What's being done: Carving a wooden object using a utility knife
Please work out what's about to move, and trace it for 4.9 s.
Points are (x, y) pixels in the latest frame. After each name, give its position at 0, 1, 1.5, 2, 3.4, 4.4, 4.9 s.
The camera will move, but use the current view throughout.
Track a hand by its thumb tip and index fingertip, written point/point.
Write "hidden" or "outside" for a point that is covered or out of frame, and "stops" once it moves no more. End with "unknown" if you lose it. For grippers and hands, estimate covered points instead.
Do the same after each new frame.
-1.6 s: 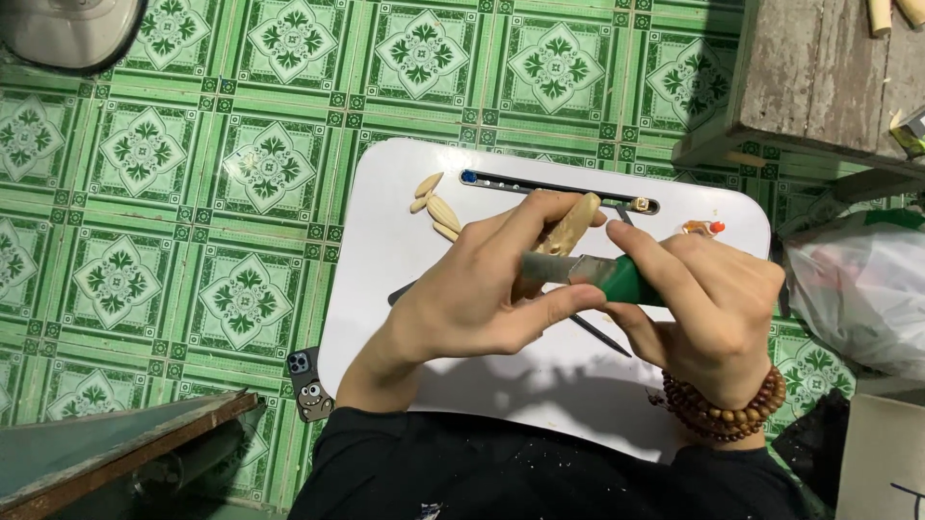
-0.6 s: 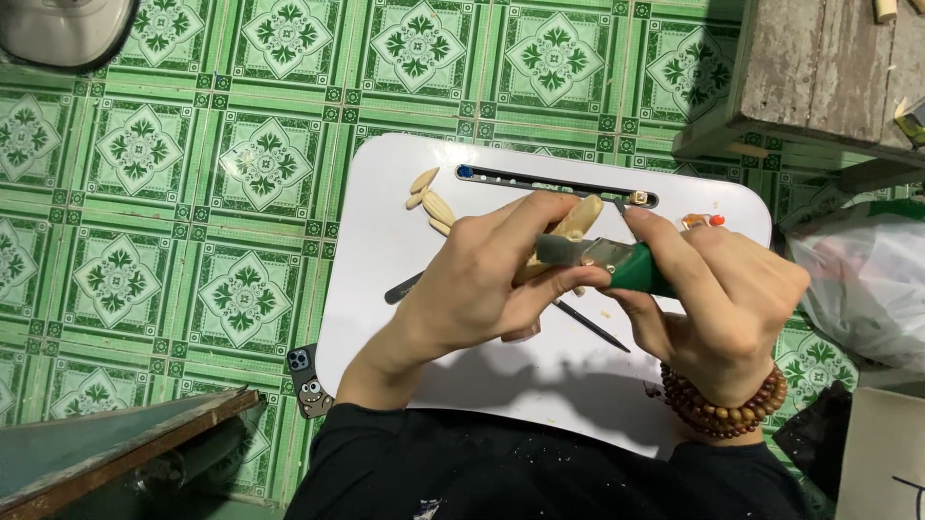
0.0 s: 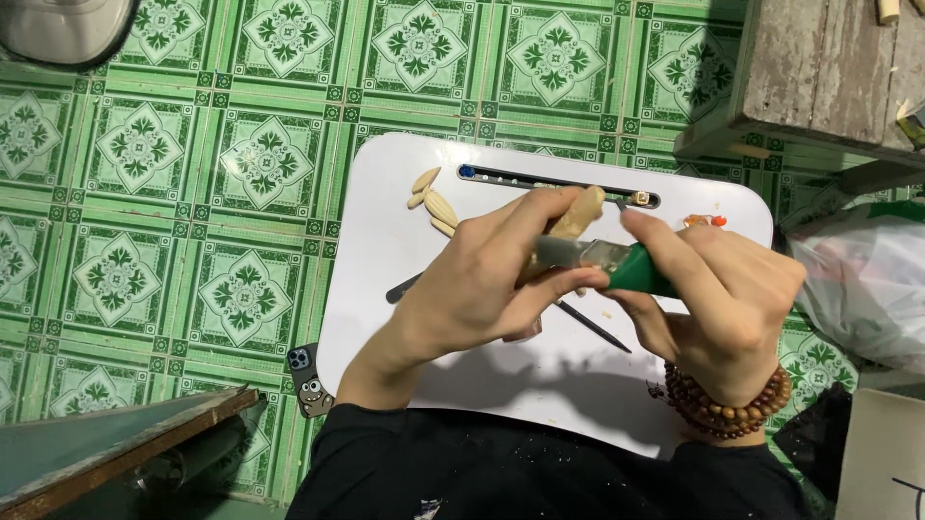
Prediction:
pale wooden carving: (562, 234) (553, 248) (566, 238) (558, 252) (574, 227) (574, 231) (559, 235)
green-handled utility knife: (636, 269) (653, 266) (637, 277) (656, 266) (640, 268) (649, 260) (627, 274)
left hand: (595, 283)/(586, 197) (614, 282)/(587, 230) (598, 292)/(580, 202) (612, 280)/(581, 240) (599, 277)/(584, 193) (608, 263)/(588, 196) (591, 282)/(595, 176)
right hand: (613, 290)/(631, 215) (628, 285)/(654, 206) (621, 300)/(630, 221) (632, 290)/(663, 204) (617, 288)/(644, 211) (629, 280)/(654, 198) (606, 296)/(623, 217)

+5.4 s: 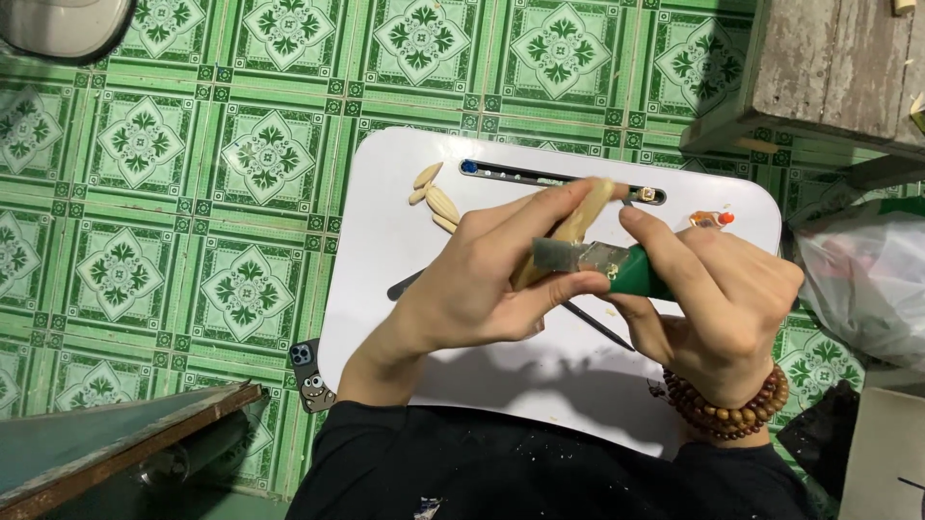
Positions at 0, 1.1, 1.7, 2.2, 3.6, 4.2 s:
left hand: (595, 286)/(590, 180) (608, 267)/(584, 141) (609, 276)/(587, 157) (595, 282)/(577, 159) (604, 277)/(584, 161) (603, 274)/(593, 155)

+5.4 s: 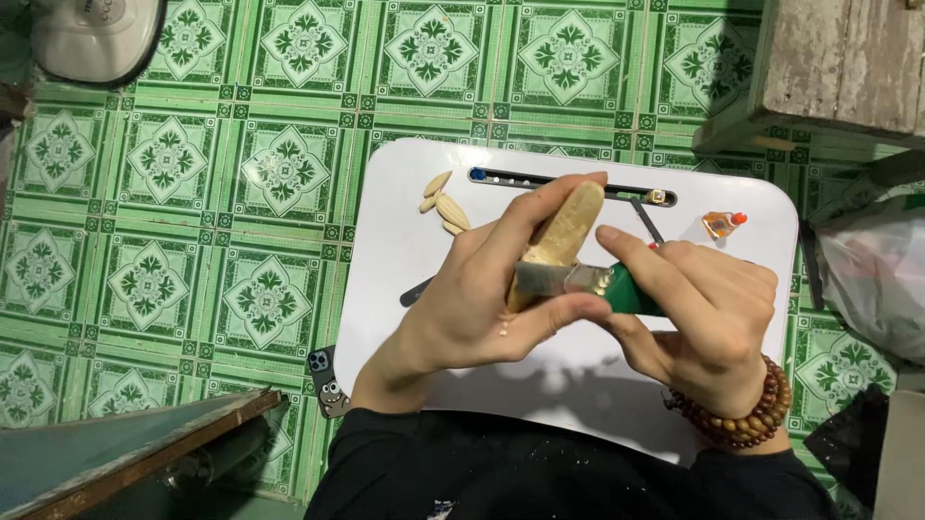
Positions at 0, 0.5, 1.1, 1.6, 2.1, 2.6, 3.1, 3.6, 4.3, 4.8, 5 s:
pale wooden carving: (558, 244) (555, 242) (559, 248) (564, 245) (566, 245) (568, 248) (574, 259) (578, 249) (576, 265) (575, 258) (571, 257)
green-handled utility knife: (624, 289) (633, 280) (700, 270) (658, 277) (628, 295) (644, 291) (637, 303) (635, 293) (635, 306) stops
left hand: (601, 315)/(583, 188) (605, 290)/(573, 197) (577, 284)/(567, 200) (573, 283)/(599, 181) (604, 322)/(592, 178) (604, 301)/(579, 196) (609, 337)/(607, 198) (602, 325)/(598, 205) (606, 328)/(602, 219) (606, 325)/(599, 209) (599, 324)/(607, 213)
right hand: (601, 309)/(610, 235) (606, 292)/(634, 218) (665, 291)/(699, 210) (622, 301)/(645, 220) (611, 315)/(621, 236) (622, 304)/(644, 229) (628, 325)/(626, 244) (620, 322)/(634, 232) (610, 325)/(639, 239) (618, 326)/(637, 238) (610, 325)/(630, 241)

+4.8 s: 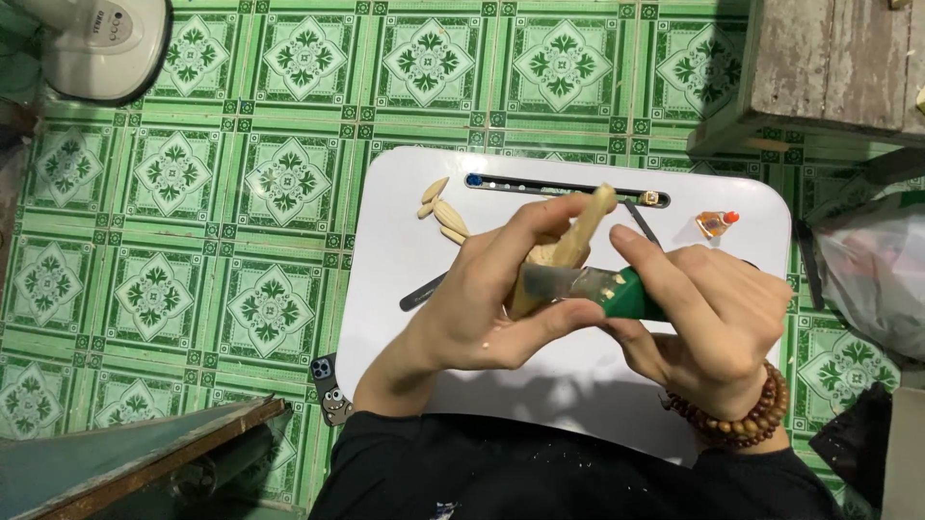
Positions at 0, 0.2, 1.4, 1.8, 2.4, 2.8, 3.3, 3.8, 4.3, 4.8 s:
left hand: (596, 317)/(588, 205) (590, 316)/(595, 208) (602, 307)/(585, 199) (593, 296)/(555, 192) (590, 306)/(573, 209) (588, 309)/(572, 211) (584, 301)/(560, 213) (594, 307)/(579, 217) (602, 297)/(569, 228) (599, 291)/(596, 199)
right hand: (609, 318)/(626, 233) (601, 318)/(619, 236) (611, 307)/(630, 227) (610, 298)/(634, 220) (599, 303)/(618, 228) (600, 304)/(634, 255) (599, 303)/(636, 250) (605, 302)/(636, 251) (614, 295)/(644, 238) (606, 295)/(637, 240)

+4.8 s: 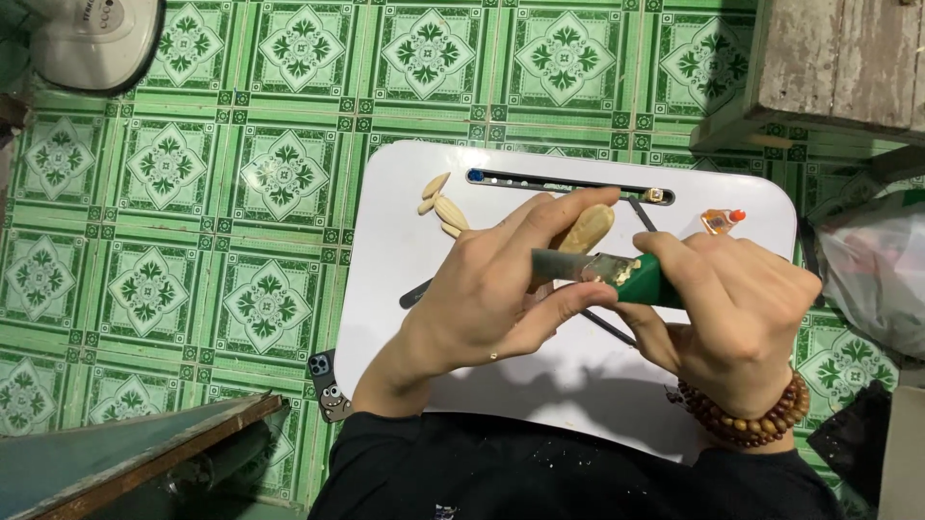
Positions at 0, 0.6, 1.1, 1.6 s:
left hand: (608, 294)/(606, 199) (612, 297)/(575, 234) (615, 290)/(590, 214) (614, 294)/(589, 213)
right hand: (614, 298)/(645, 240) (624, 298)/(654, 231) (629, 297)/(653, 225) (629, 300)/(663, 230)

